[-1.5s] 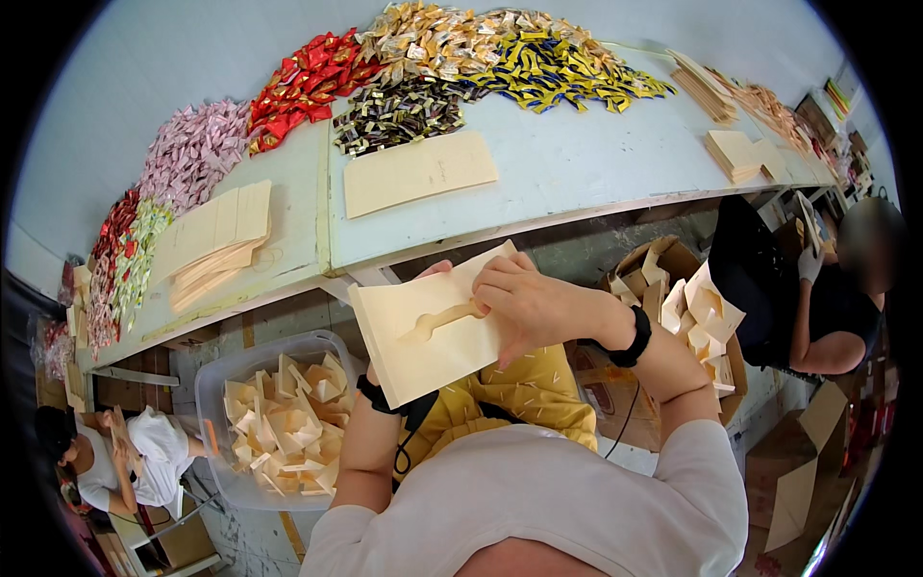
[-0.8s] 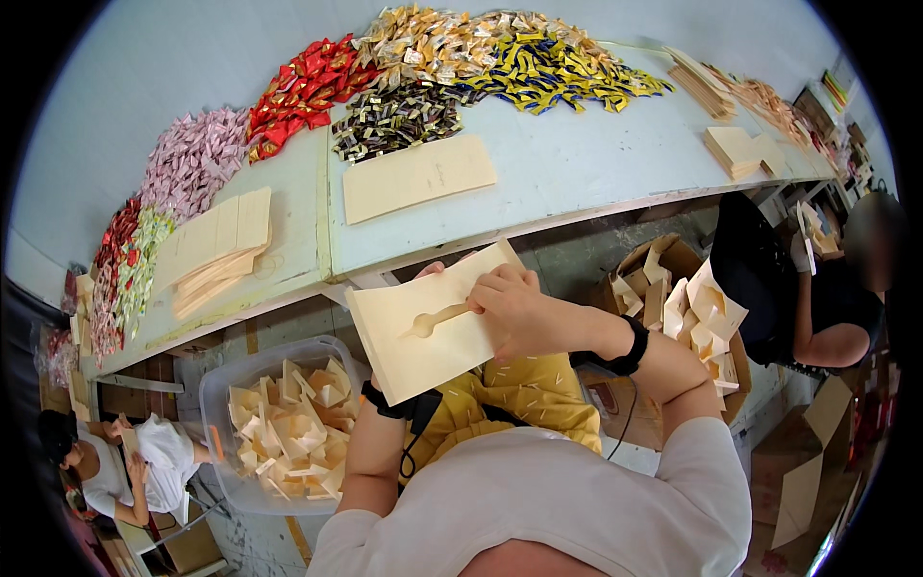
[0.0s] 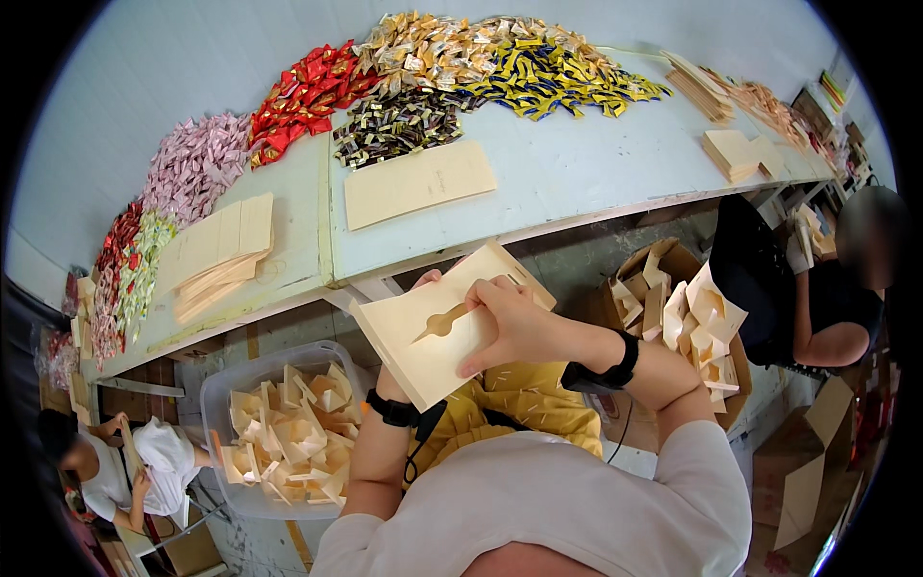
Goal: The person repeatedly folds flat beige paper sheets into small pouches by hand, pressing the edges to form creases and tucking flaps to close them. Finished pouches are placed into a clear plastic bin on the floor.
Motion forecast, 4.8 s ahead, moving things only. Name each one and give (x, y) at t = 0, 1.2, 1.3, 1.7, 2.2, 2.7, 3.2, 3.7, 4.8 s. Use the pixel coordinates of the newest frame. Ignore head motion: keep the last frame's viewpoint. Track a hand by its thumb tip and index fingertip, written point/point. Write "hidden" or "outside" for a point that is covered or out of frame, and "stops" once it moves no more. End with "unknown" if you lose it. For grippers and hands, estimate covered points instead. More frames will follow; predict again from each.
beige paper pouch: (451, 323) (433, 296) (433, 298) (440, 311) (435, 296) (449, 314) (451, 260) (494, 361) (497, 329)
left hand: (418, 294)/(438, 280) (350, 320)/(396, 268) (351, 318)/(392, 269) (395, 339)/(378, 280) (448, 356)/(382, 268) (435, 330)/(414, 262) (421, 247)/(392, 216) (470, 327)/(470, 308) (447, 329)/(452, 307)
right hand: (466, 378)/(472, 315) (466, 353)/(484, 310) (466, 346)/(482, 297) (480, 336)/(475, 311) (487, 360)/(489, 347) (511, 301)/(491, 277) (490, 250)/(476, 238) (482, 309)/(475, 302) (545, 331)/(540, 318)

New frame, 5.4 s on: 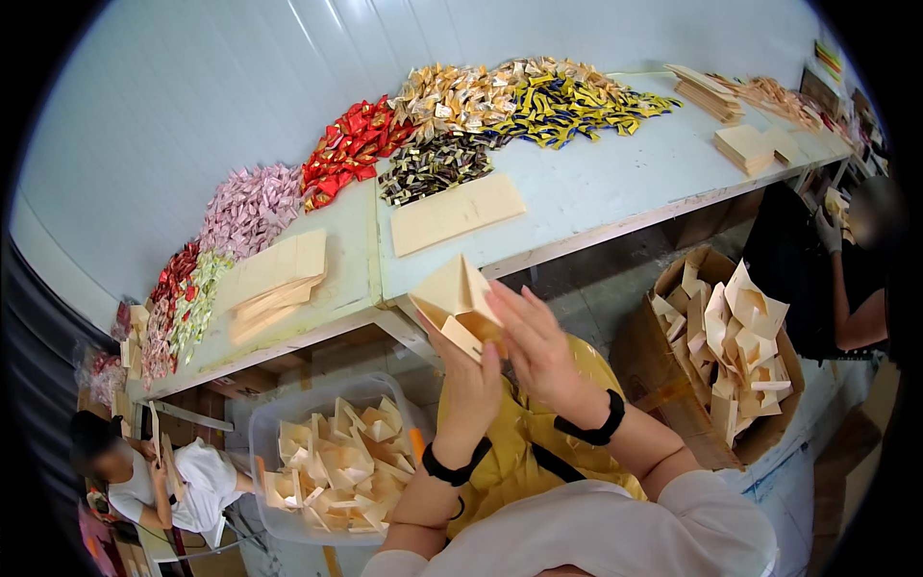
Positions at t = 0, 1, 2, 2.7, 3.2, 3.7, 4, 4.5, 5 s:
beige paper pouch: (459, 306) (448, 349) (449, 348) (447, 351) (484, 345) (491, 383) (370, 416) hidden hidden
left hand: (485, 343)/(446, 310) (450, 352)/(424, 301) (427, 366)/(435, 320) (436, 344)/(424, 301) (464, 358)/(450, 328) (463, 395)/(456, 378) (367, 443)/(347, 426) (394, 407)/(358, 381) (442, 246)/(444, 229)
right hand: (510, 328)/(495, 293) (480, 359)/(469, 317) (480, 382)/(450, 356) (485, 364)/(460, 330) (505, 331)/(504, 297) (503, 371)/(501, 348) (491, 392)/(476, 357) (528, 392)/(517, 370) (567, 388)/(560, 371)

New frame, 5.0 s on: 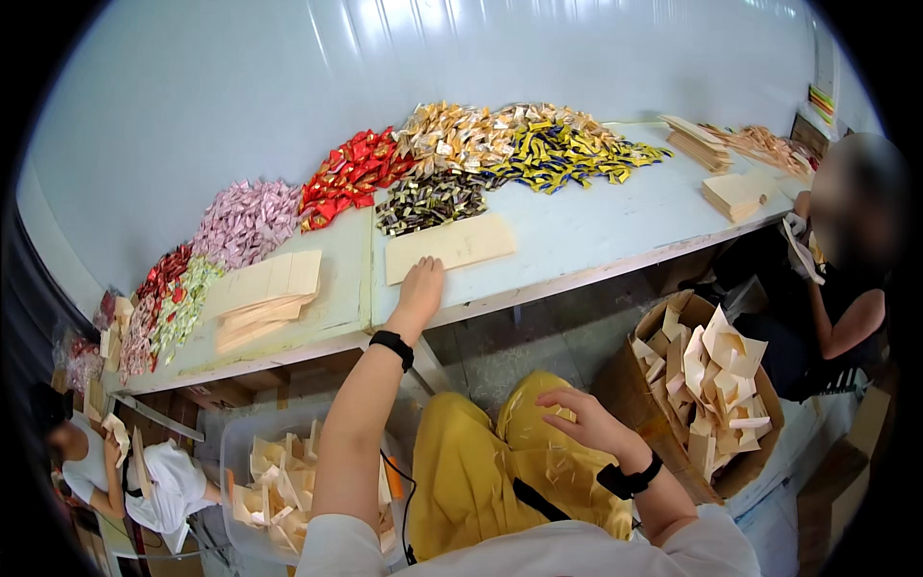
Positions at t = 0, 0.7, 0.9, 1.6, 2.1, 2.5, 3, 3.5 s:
beige paper pouch sheet: (450, 247) (457, 306) (481, 369) (494, 437) (483, 431) (498, 375) (478, 342) (495, 438)
left hand: (432, 280)/(436, 263) (407, 353)/(412, 345) (420, 409)/(428, 394) (452, 367)/(453, 348) (480, 369)/(478, 366) (488, 376)/(488, 369) (391, 360)/(391, 356) (481, 391)/(478, 357)
right hand: (546, 421)/(540, 404) (571, 332)/(576, 288) (545, 319)/(540, 260) (527, 358)/(517, 344) (519, 362)/(520, 354) (518, 362)/(508, 348) (554, 355)/(558, 322) (524, 394)/(512, 377)

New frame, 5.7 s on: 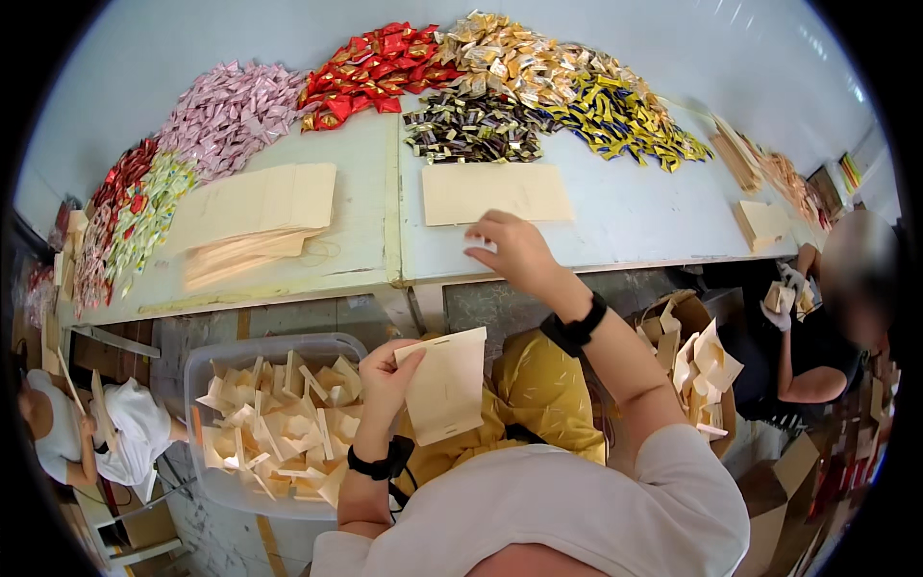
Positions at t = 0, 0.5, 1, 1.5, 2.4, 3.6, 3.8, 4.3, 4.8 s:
beige paper pouch sheet: (446, 384) (430, 375) (419, 375) (446, 369) (519, 301) (540, 358) (541, 359) (536, 367) (544, 368)
left hand: (424, 351)/(423, 343) (403, 343)/(401, 333) (389, 342)/(387, 333) (411, 330)/(409, 321) (464, 301)/(468, 282) (538, 327)/(524, 286) stops
right hand: (472, 262)/(474, 250) (457, 224)/(459, 219) (447, 258)/(434, 249) (514, 310)/(509, 294) (543, 326)/(567, 262) (529, 353)/(510, 325) (530, 355)/(508, 327) (528, 360)/(516, 326) (531, 360)/(518, 329)

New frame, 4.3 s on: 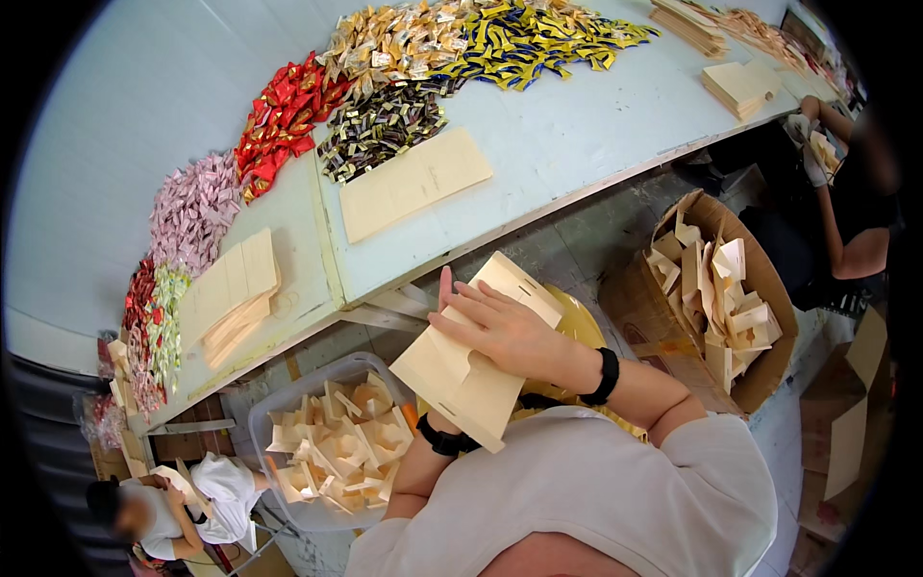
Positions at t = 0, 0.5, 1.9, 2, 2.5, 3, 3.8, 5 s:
beige paper pouch sheet: (477, 351) (485, 350) (456, 338) (457, 338) (461, 333) (464, 332) (473, 330) (448, 331)
left hand: (458, 314)/(446, 272) (460, 313)/(449, 270) (431, 296)/(466, 287) (424, 300)/(460, 282) (436, 300)/(458, 280) (445, 299)/(458, 288) (451, 296)/(463, 293) (373, 315)/(378, 284)
right hand: (474, 343)/(437, 318) (475, 342)/(435, 321) (511, 363)/(488, 329) (511, 364)/(490, 327) (509, 360)/(491, 328) (502, 375)/(477, 337) (505, 392)/(479, 351) (490, 365)/(495, 260)

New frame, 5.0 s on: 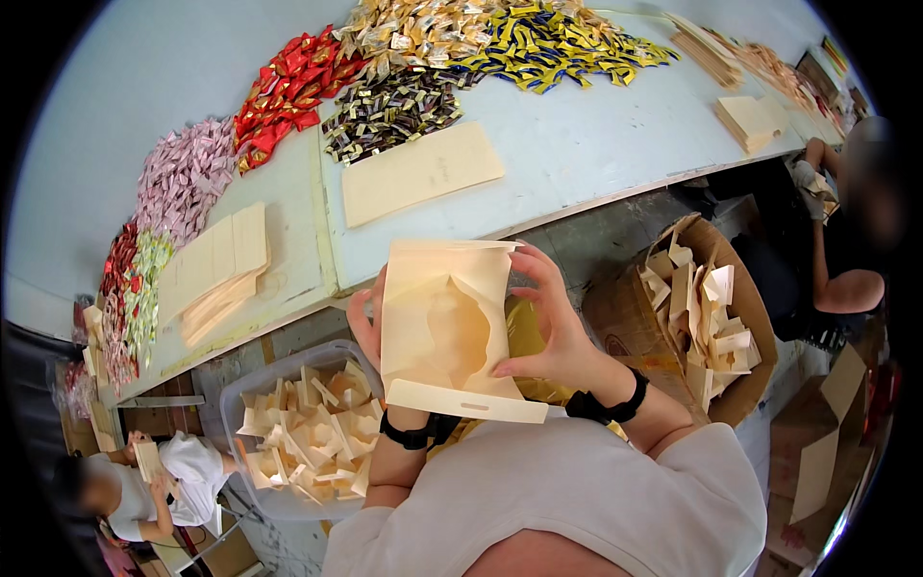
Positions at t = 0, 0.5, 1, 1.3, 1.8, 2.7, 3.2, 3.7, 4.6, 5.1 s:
beige paper pouch sheet: (451, 330) (483, 318) (491, 334) (488, 321) (500, 336) (485, 317) (489, 316) (474, 269) (446, 225) (461, 186)
left hand: (371, 306)/(378, 274) (453, 354)/(421, 286) (465, 370)/(440, 308) (474, 375)/(439, 317) (500, 379)/(438, 314) (485, 346)/(444, 306) (480, 339)/(456, 315) (448, 263)/(431, 242) (439, 236)/(422, 215) (443, 219)/(407, 178)
right hand: (493, 368)/(510, 262) (525, 354)/(519, 280) (537, 346)/(535, 313) (529, 340)/(527, 301) (562, 292)/(533, 252) (526, 344)/(516, 321) (524, 324)/(518, 315) (491, 234)/(478, 229) (462, 233)/(454, 194) (481, 190)/(482, 174)

